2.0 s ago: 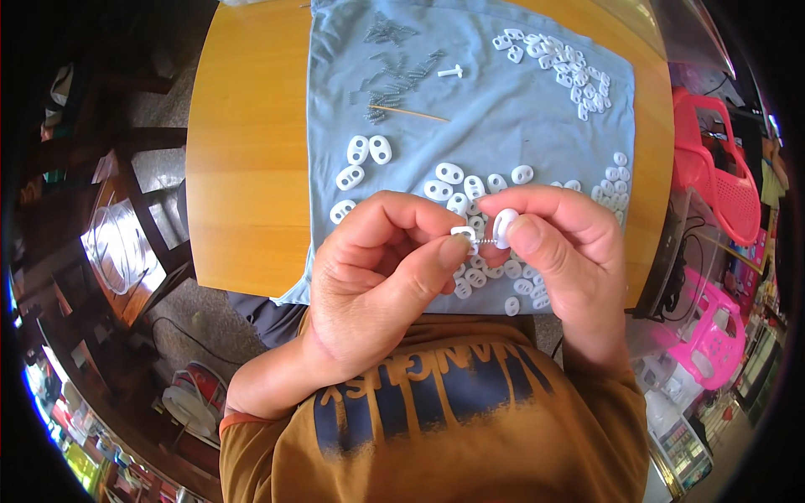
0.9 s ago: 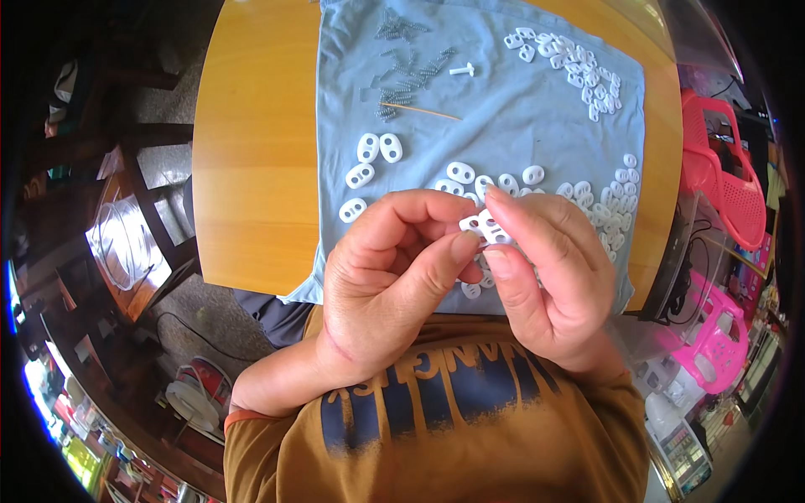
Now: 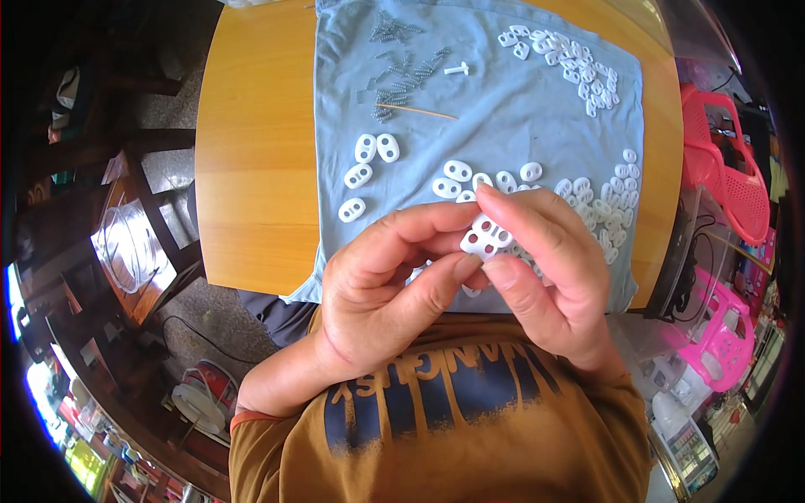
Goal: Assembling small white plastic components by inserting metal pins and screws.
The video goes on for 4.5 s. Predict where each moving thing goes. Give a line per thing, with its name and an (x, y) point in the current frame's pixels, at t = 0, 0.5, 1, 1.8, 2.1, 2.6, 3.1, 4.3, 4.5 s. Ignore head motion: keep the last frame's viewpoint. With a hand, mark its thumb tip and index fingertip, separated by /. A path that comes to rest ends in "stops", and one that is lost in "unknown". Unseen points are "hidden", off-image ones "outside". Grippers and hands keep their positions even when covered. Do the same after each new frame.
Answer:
white two-hole plastic insert: (477, 243) (477, 233) hidden hidden hidden hidden (389, 226) hidden hidden
white oval plastic shell: (493, 231) (495, 223) (479, 235) (464, 235) (451, 239) (461, 238) (477, 164) (514, 183) (527, 185)
thin wooden stick: (416, 111) (416, 111) (416, 111) (416, 111) (416, 111) (416, 111) (416, 111) (416, 111) (453, 107)
left hand: (461, 272)/(471, 202) (456, 259)/(469, 229) (441, 267)/(463, 262) (430, 271)/(449, 270) (424, 277)/(448, 273) (411, 271)/(418, 257) (390, 249)/(375, 214) (397, 132)/(395, 127) (412, 125)/(411, 120)
right hand: (490, 262)/(486, 189) (500, 250)/(489, 194) (495, 249)/(476, 209) (485, 245)/(469, 216) (477, 246)/(462, 224) (478, 245)/(461, 219) (499, 183)/(489, 154) (544, 183)/(514, 157) (558, 182)/(523, 158)

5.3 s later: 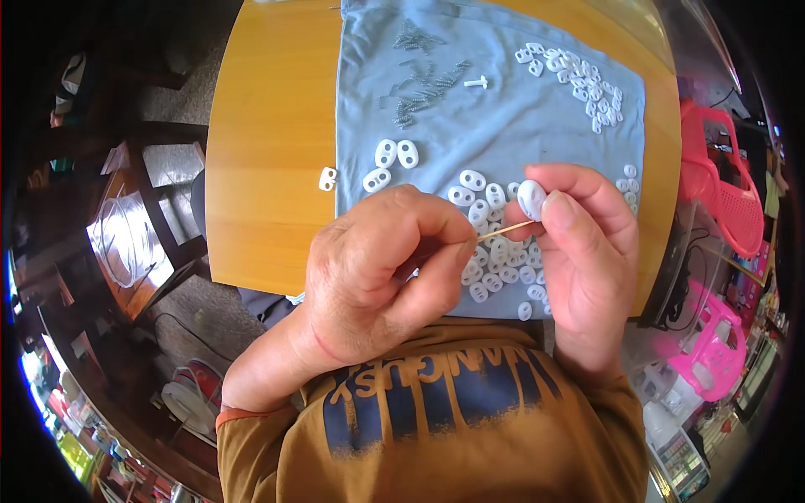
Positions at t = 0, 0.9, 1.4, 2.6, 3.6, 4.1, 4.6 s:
white oval plastic shell: (532, 199) (509, 209) (503, 215) hidden hidden hidden (514, 150)
thin wooden stick: (496, 231) (483, 225) (472, 229) hidden hidden hidden hidden
left hand: (454, 248)/(452, 242) (452, 236)/(455, 232) (441, 243)/(443, 232) (431, 246)/(455, 231) (428, 280)/(465, 252) (402, 258)/(437, 247) (420, 260)/(442, 244)
right hand: (563, 199)/(531, 172) (526, 223)/(517, 189) (521, 212)/(499, 185) (500, 224)/(495, 238) (486, 242)/(493, 250) (498, 211)/(509, 213) (504, 226)/(504, 199)

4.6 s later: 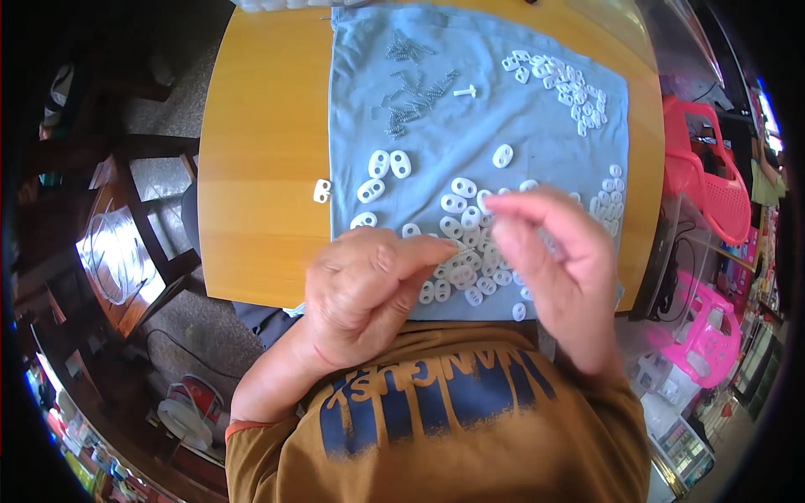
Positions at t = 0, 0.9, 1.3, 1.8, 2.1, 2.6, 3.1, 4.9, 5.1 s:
white two-hole plastic insert: (322, 190) (322, 190) hidden hidden hidden (380, 235) (414, 275) (413, 258) (411, 257)
small metal spring: hidden hidden hidden hidden hidden (510, 293) (440, 272) hidden hidden
thin wooden stick: hidden (319, 175) hidden hidden hidden (305, 203) stops
left hand: (416, 267)/(439, 251) (306, 196)/(303, 178) (349, 228)/(338, 195) (355, 200)/(348, 185) (325, 182)/(324, 171) (375, 242)/(375, 207) (405, 291)/(409, 255) (400, 270)/(407, 250) (396, 267)/(402, 245)
right hand: (497, 231)/(496, 204) (489, 249)/(486, 242) (512, 223)/(514, 240) (523, 215)/(522, 226) (525, 269)/(521, 274) (527, 290)/(507, 284) (461, 263)/(445, 261) (431, 259)/(429, 248) (431, 262)/(429, 245)

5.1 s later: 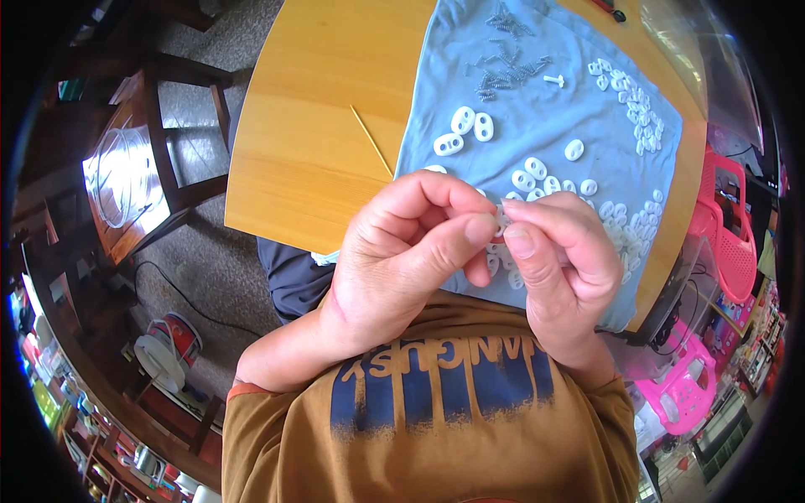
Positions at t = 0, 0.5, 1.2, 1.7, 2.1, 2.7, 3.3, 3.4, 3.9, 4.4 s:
white two-hole plastic insert: (499, 220) (498, 217) (459, 216) (445, 213) (516, 232) (529, 223) (522, 219) (523, 218) (526, 217) (515, 217)
white oval plastic shell: (574, 150) (574, 150) (574, 150) (580, 162) (575, 211) (567, 206) (549, 204) (548, 203) (543, 202) (540, 206)
small metal spring: hidden (513, 228) (478, 225) (462, 220) (534, 230) (542, 220) (533, 216) (534, 217) hidden hidden
left hand: (480, 227)/(488, 206) (482, 239)/(492, 200) (454, 225)/(449, 204) (438, 218)/(436, 198) (506, 224)/(503, 210) (522, 221)/(513, 209) (518, 220)/(509, 206) (516, 218)/(508, 203) (515, 227)/(519, 186) (508, 234)/(501, 197)
right hand: (510, 231)/(513, 213) (512, 237)/(520, 215) (585, 170)/(595, 153) (576, 177)/(586, 170) (585, 233)/(589, 207) (589, 222)/(569, 187) (560, 226)/(557, 187) (553, 223)/(555, 186) (551, 218)/(552, 187) (551, 219)/(550, 191)

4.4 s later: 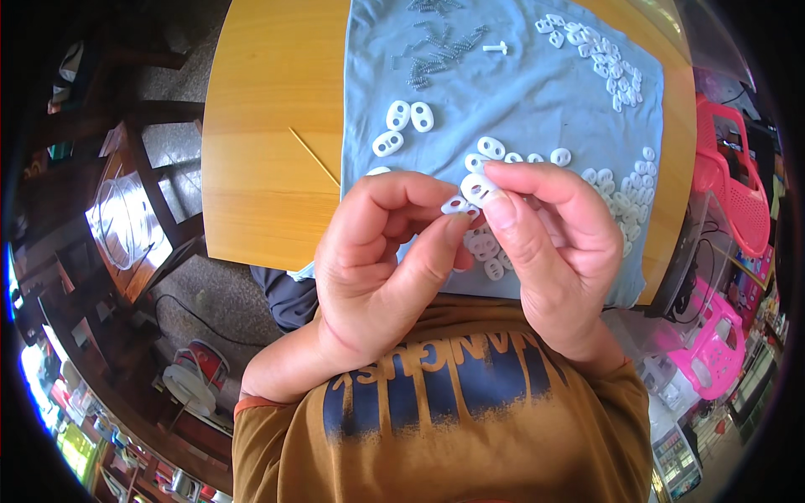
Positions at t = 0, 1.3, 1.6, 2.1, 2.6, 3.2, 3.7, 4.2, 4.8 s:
white two-hole plastic insert: (460, 207) (448, 223) (444, 226) (453, 214) (466, 225) (450, 211) (452, 217) (471, 246) (486, 284)
white oval plastic shell: (481, 191) (463, 205) (460, 205) (465, 195) (468, 196) (462, 194) (458, 198) (477, 227) (491, 263)
left hand: (455, 227)/(440, 189) (433, 237)/(440, 235) (432, 243)/(447, 246) (436, 236)/(461, 228) (452, 247)/(438, 217) (440, 225)/(421, 185) (442, 235)/(441, 161) (455, 271)/(459, 190) (472, 298)/(484, 228)
right hand: (499, 203)/(491, 172) (485, 226)/(481, 189) (480, 224)/(475, 187) (487, 213)/(479, 182) (492, 214)/(484, 182) (481, 206)/(479, 179) (471, 223)/(464, 175) (481, 256)/(473, 193) (485, 311)/(480, 235)

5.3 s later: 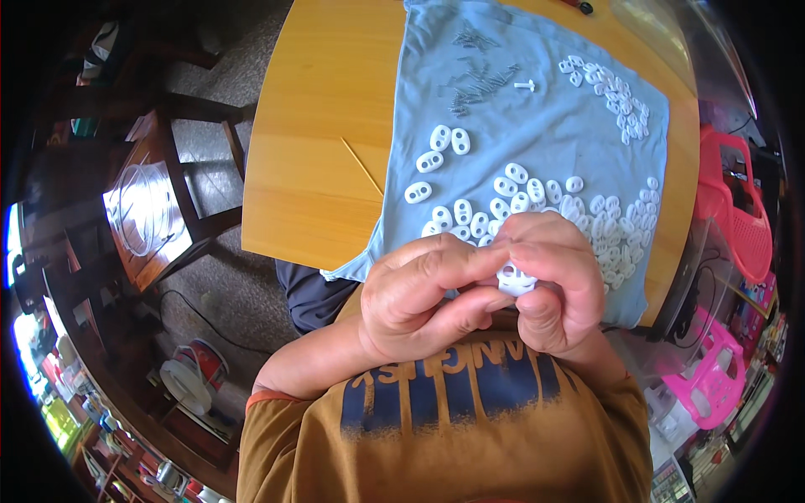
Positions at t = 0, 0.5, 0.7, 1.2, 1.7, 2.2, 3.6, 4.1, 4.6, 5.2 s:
white two-hole plastic insert: (514, 287) (505, 272) (497, 248) hidden hidden hidden hidden hidden hidden hidden
white oval plastic shell: (517, 274) (506, 266) (500, 242) hidden hidden hidden hidden hidden hidden hidden
white two-hole plastic insert: hidden hidden hidden hidden (582, 67) (585, 63) (371, 160) (382, 158) stops
left hand: (500, 303)/(511, 248) (492, 288)/(499, 247) (482, 260)/(490, 226) unknown
right hand: (514, 308)/(511, 247) (509, 285)/(509, 246) (506, 268)/(513, 213) (550, 274)/(560, 245) (642, 236)/(649, 201) (619, 228)/(633, 202) (545, 105)/(541, 76) (536, 87)/(526, 56) (539, 85)/(535, 71) (534, 77)/(536, 71)

